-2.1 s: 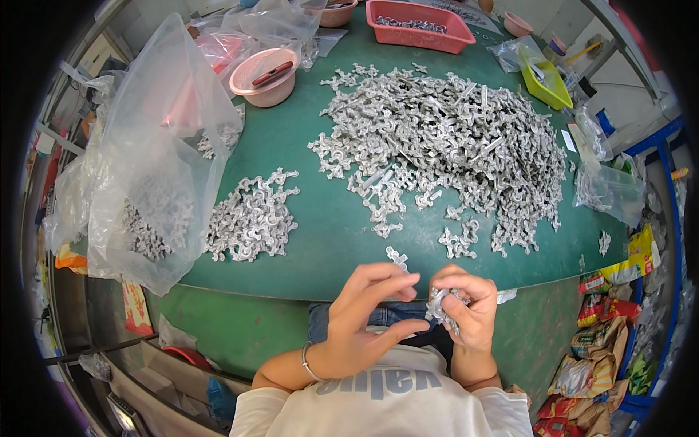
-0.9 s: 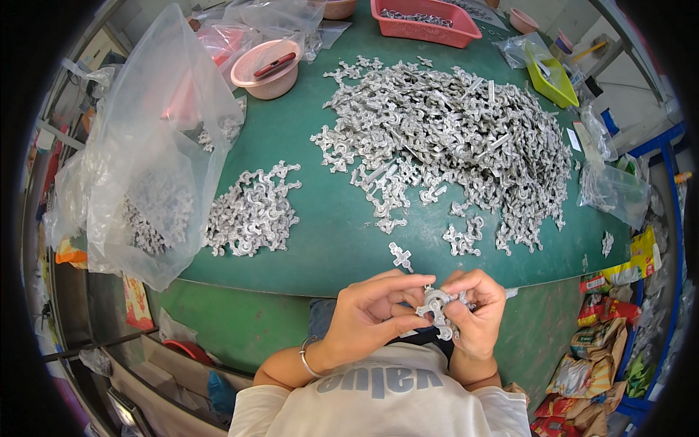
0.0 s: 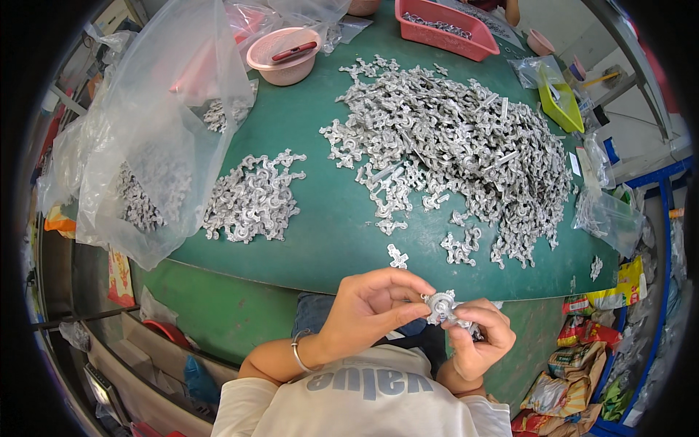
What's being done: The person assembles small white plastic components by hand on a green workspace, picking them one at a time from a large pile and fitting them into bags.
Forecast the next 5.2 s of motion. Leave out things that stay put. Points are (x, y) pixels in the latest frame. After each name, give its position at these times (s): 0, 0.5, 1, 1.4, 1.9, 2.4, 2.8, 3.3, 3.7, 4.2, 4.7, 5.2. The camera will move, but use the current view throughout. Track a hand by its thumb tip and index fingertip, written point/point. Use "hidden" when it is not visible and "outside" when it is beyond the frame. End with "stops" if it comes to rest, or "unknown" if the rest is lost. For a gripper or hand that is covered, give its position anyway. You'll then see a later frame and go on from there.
white plastic cross-shaped piece: (441, 307) (441, 309) (353, 250) (301, 213) hidden hidden hidden hidden hidden hidden hidden hidden
white plastic cross-shaped piece: (391, 226) (391, 226) (391, 226) (391, 226) (397, 235) (404, 271) (381, 255) hidden hidden hidden hidden hidden
white plastic cross-shaped piece: (398, 257) (398, 257) (398, 257) (398, 257) (398, 257) (398, 257) (398, 257) (399, 258) (402, 266) (395, 253) (426, 223) (427, 224)
handful of white plastic pieces: (470, 327) (470, 329) (436, 265) (436, 274) (436, 288) (436, 302) (434, 288) (432, 282) (431, 279) (451, 279) (469, 279) (458, 287)
left hand: (421, 310)/(429, 286) (418, 309)/(428, 290) (324, 227)/(322, 210) (291, 219)/(289, 199) (334, 243)/(335, 216) (388, 288)/(395, 256) (382, 284)/(382, 250) (296, 218)/(289, 198) (397, 282)/(406, 250) (390, 264)/(395, 244) (413, 244)/(424, 228) (387, 231)/(386, 207)
right hand: (444, 324)/(454, 310) (444, 329)/(460, 314) (413, 258)/(411, 250) (409, 240)/(410, 222) (416, 240)/(412, 241) (427, 280)/(425, 278) (417, 276)/(416, 266) (409, 271)/(417, 262) (411, 272)/(415, 262) (468, 265)/(478, 251) (482, 252)/(470, 248) (455, 264)/(445, 253)

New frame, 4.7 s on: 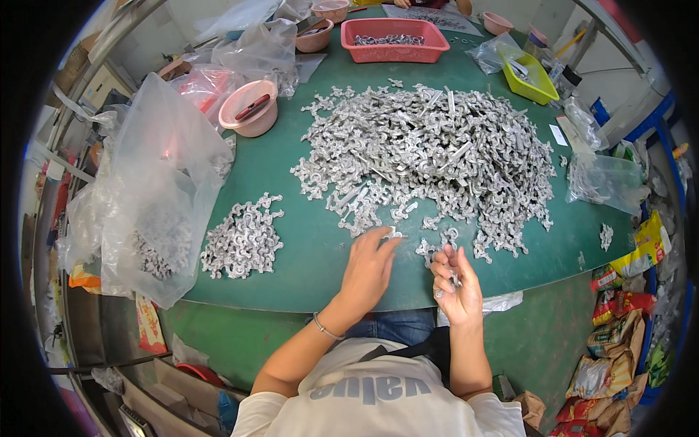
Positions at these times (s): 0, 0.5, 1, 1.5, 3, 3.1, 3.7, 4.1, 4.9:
white plastic cross-shaped piece: hidden (358, 238) (393, 280) (396, 293) hidden hidden hidden hidden hidden
white plastic cross-shaped piece: hidden hidden hidden hidden hidden hidden (384, 232) (382, 243) (372, 284)
handful of white plastic pieces: (451, 280) (436, 289) (425, 288) (441, 299) hidden hidden hidden hidden hidden
left hand: (390, 256)/(396, 238) (359, 248)/(352, 227) (386, 301)/(389, 264) (380, 305)/(380, 276) (239, 237)/(235, 235) (246, 240)/(240, 234) (342, 266)/(339, 253) (355, 270)/(351, 250) (353, 278)/(362, 291)
right hand: (460, 250)/(446, 249) (428, 267)/(418, 258) (403, 283)/(400, 265) (414, 296)/(418, 282) (372, 233)/(382, 222) (371, 233)/(381, 220) (387, 235)/(396, 226) (390, 233)/(392, 235) (392, 285)/(390, 286)

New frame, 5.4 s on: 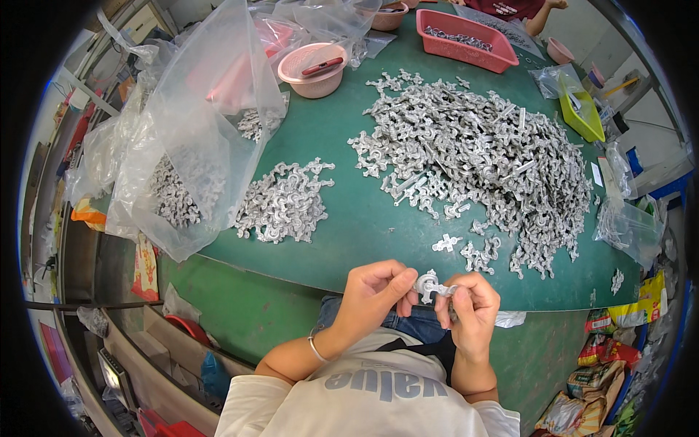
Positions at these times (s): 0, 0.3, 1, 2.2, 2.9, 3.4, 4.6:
white plastic cross-shaped piece: (429, 286) (432, 290) (437, 297) (428, 273) (462, 275) (460, 270) (463, 301)
handful of white plastic pieces: hidden hidden hidden (459, 312) (463, 301) (457, 293) (492, 326)
left hand: (410, 272)/(413, 291) (413, 279)/(417, 293) (413, 289)/(417, 295) (404, 272)/(414, 275) (444, 329)/(456, 311) (441, 282)/(441, 270) (441, 294)/(449, 291)
right hand: (457, 288)/(446, 292) (459, 294)/(450, 298) (459, 303)/(454, 312) (492, 274)/(455, 276) (489, 272)/(465, 256) (483, 261)/(466, 249) (481, 320)/(480, 307)

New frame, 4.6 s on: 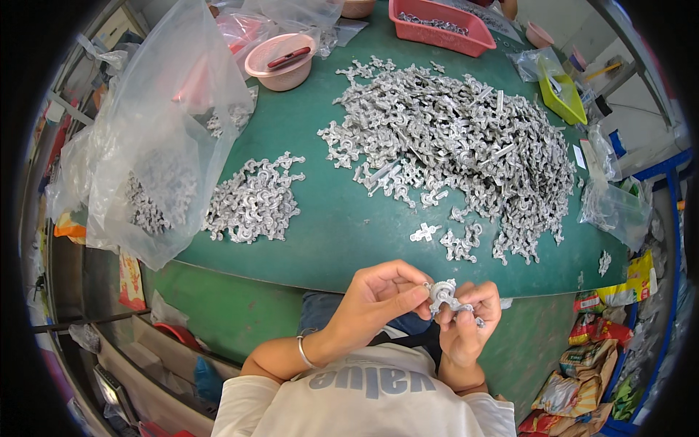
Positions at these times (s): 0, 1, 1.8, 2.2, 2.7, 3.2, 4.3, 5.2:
white plastic cross-shaped piece: hidden hidden hidden hidden (430, 198) (430, 216) (416, 291) (426, 301)
handful of white plastic pieces: (476, 320) (475, 327) (464, 335) (460, 325) hidden hidden hidden hidden
left hand: (420, 289)/(429, 286) (425, 292)/(432, 295) (433, 291)/(439, 301) (432, 289)/(440, 290) (265, 198)/(255, 183) (311, 226)/(306, 204) (386, 283)/(395, 287) (399, 316)/(406, 306)
right hand: (464, 315)/(463, 300) (462, 324)/(470, 308) (445, 339)/(466, 321) (435, 316)/(455, 305) (432, 208)/(447, 201) (441, 221)/(435, 232) (434, 289)/(427, 295) (445, 283)/(432, 294)

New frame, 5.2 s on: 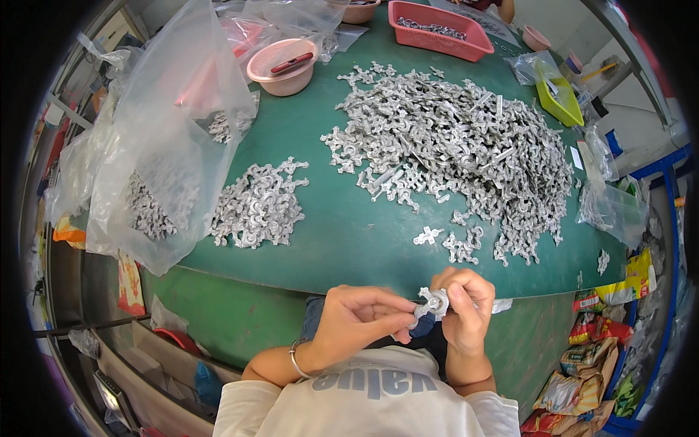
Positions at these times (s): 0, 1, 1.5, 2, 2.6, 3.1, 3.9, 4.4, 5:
white plastic cross-shaped piece: hidden (408, 232) (408, 273) (410, 283) (403, 291) (410, 297) hidden hidden hidden
handful of white plastic pieces: hidden (448, 249) (458, 292) (461, 311) (451, 336) (452, 344) hidden hidden (469, 275)
left hand: (406, 318)/(413, 307) (356, 249)/(355, 222) (394, 290)/(401, 253) (392, 290)/(401, 262) (384, 293)/(395, 272) (387, 295)/(401, 276) (257, 197)/(255, 185) (329, 229)/(335, 217) (402, 269)/(410, 257)
right hand: (450, 284)/(438, 295) (422, 236)/(417, 239) (427, 277)/(423, 281) (424, 295)/(428, 294) (415, 310)/(431, 300) (415, 319)/(435, 312) (418, 190)/(428, 189) (432, 209)/(437, 206) (493, 248)/(476, 246)

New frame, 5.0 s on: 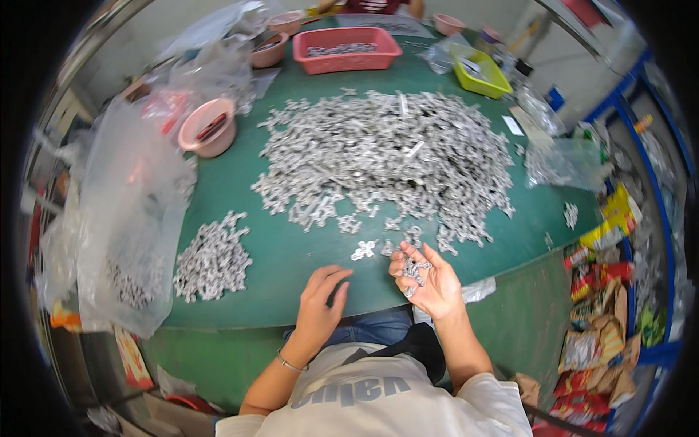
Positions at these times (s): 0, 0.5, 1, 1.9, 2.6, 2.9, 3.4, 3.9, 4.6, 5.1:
handful of white plastic pieces: (414, 273) (465, 299) hidden hidden hidden hidden hidden hidden hidden hidden
small heap of white plastic pieces: (212, 261) (212, 261) (212, 261) (212, 261) (225, 261) (227, 259) (230, 259) (231, 259) (233, 257) (233, 250)
left hand: (344, 285)/(347, 272) (345, 284)/(351, 278) (344, 282)/(351, 277) (217, 292)/(181, 297) (211, 262)/(193, 260) (208, 259)/(191, 257) (216, 260)/(205, 256) (211, 263)/(202, 262) (212, 258)/(207, 253) (220, 242)/(209, 238)
right hand: (432, 240)/(410, 244) (473, 287)/(470, 286) (447, 274)/(445, 270) (496, 279)/(504, 271) (224, 238)/(223, 226) (225, 238)/(229, 222) (226, 243)/(227, 230) (231, 236)/(230, 222) (225, 244)/(223, 236) (229, 241)/(227, 236)

